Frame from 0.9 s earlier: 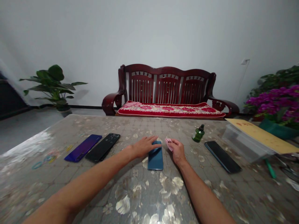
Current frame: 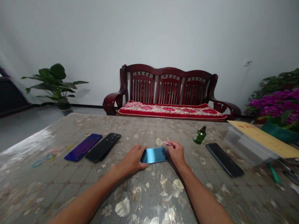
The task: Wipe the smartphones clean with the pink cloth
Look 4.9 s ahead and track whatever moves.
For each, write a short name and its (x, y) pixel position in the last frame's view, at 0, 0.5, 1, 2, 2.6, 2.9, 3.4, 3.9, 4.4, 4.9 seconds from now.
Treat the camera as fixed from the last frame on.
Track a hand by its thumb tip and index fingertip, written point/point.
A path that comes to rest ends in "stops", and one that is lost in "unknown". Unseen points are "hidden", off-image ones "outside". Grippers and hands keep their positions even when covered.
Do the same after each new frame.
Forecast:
small pink cloth: (168, 144) (157, 150) (157, 153) (154, 155) (156, 148) (150, 152) (152, 152) (156, 152) stops
right hand: (166, 144)/(164, 144) (163, 151)/(156, 151) (162, 154)/(155, 154) (160, 157)/(153, 157) (160, 150)/(154, 150) (156, 152)/(150, 153) (158, 152)/(152, 153) (162, 153)/(155, 154) stops

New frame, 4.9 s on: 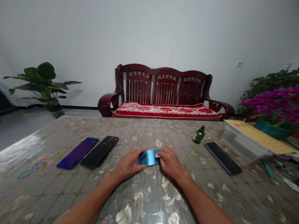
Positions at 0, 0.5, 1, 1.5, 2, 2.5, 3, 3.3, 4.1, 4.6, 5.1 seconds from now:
teal blue smartphone: (150, 157) (149, 157) (151, 156) (150, 158) (150, 158) (151, 156) (153, 152) stops
small pink cloth: (158, 155) (158, 160) (161, 152) (157, 156) (155, 160) (158, 152) (161, 148) (156, 151) (153, 142) (152, 145) (150, 146)
left hand: (144, 166)/(146, 153) (143, 165)/(147, 153) (144, 166)/(147, 157) (139, 154)/(140, 150) (147, 164)/(145, 144) (147, 176)/(149, 153) (151, 166)/(151, 151) (151, 165)/(152, 158) (151, 165)/(152, 162) stops
right hand: (163, 157)/(156, 158) (163, 161)/(156, 163) (166, 153)/(160, 153) (161, 157)/(156, 159) (157, 161)/(154, 163) (159, 152)/(156, 152) (159, 148)/(158, 148) (157, 151)/(154, 152) (157, 141)/(152, 143) (156, 144)/(150, 147) (154, 145)/(149, 148)

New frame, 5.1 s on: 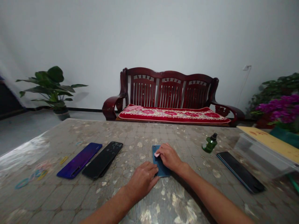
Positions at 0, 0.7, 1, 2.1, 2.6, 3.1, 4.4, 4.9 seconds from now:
small pink cloth: (157, 154) (154, 146) (159, 147) (157, 159) (172, 156) (178, 151) (167, 152) (168, 148)
left hand: (158, 177)/(159, 175) (158, 178)/(159, 175) (158, 178)/(158, 175) (158, 177)/(159, 172) (150, 164)/(159, 159) (153, 153)/(166, 151) (147, 167)/(149, 153) (147, 166)/(149, 156)
right hand: (161, 153)/(155, 156) (158, 145)/(153, 148) (163, 146)/(159, 148) (162, 157)/(156, 160) (170, 156)/(167, 153) (177, 149)/(174, 146) (168, 153)/(165, 154) (171, 149)/(167, 150)

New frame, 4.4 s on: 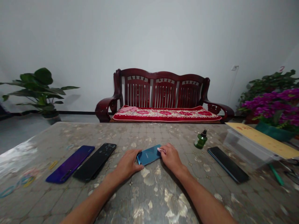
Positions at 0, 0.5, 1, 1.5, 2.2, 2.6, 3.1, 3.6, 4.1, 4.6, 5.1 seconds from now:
teal blue smartphone: (150, 156) (150, 155) (152, 156) (151, 156) (151, 157) (152, 156) (152, 156) (153, 155) (152, 153) (153, 152) (153, 150)
small pink cloth: (161, 150) (161, 147) (163, 147) (162, 148) (156, 152) (162, 152) (161, 151) (166, 148) (155, 150) (160, 147) (169, 145)
left hand: (140, 167)/(142, 152) (141, 166)/(143, 155) (141, 166)/(143, 157) (142, 165)/(143, 157) (143, 166)/(143, 158) (142, 165)/(144, 158) (143, 165)/(144, 158) (145, 163)/(145, 157) (145, 157)/(144, 158) (144, 155)/(143, 157) (143, 156)/(145, 155)
right hand: (161, 151)/(158, 152) (164, 147)/(161, 149) (166, 147)/(161, 148) (164, 147)/(159, 149) (161, 152)/(155, 154) (166, 154)/(160, 154) (165, 153)/(160, 154) (168, 149)/(163, 149) (161, 151)/(154, 150) (164, 149)/(158, 147) (168, 143)/(166, 142)

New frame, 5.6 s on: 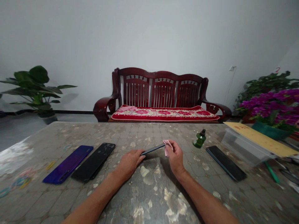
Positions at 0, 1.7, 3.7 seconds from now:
small pink cloth: (167, 147) (155, 154) (157, 151)
right hand: (166, 144)/(165, 143) (159, 155)/(152, 151) (162, 152)/(154, 149)

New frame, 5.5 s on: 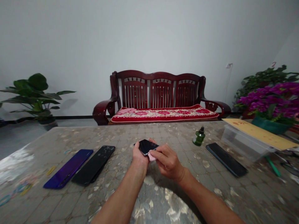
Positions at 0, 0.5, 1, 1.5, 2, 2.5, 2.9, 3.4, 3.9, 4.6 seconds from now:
small pink cloth: (152, 156) (158, 149) (159, 150) (160, 151) (157, 156) (157, 156) (158, 158) (162, 150) (160, 155) (158, 153)
right hand: (159, 156)/(151, 153) (160, 150)/(155, 147) (158, 150)/(156, 150) (159, 152)/(157, 151) (155, 156)/(153, 157) (155, 157)/(155, 160) (155, 159)/(156, 162) (160, 149)/(159, 149) (157, 154)/(156, 156) (162, 152)/(157, 154)

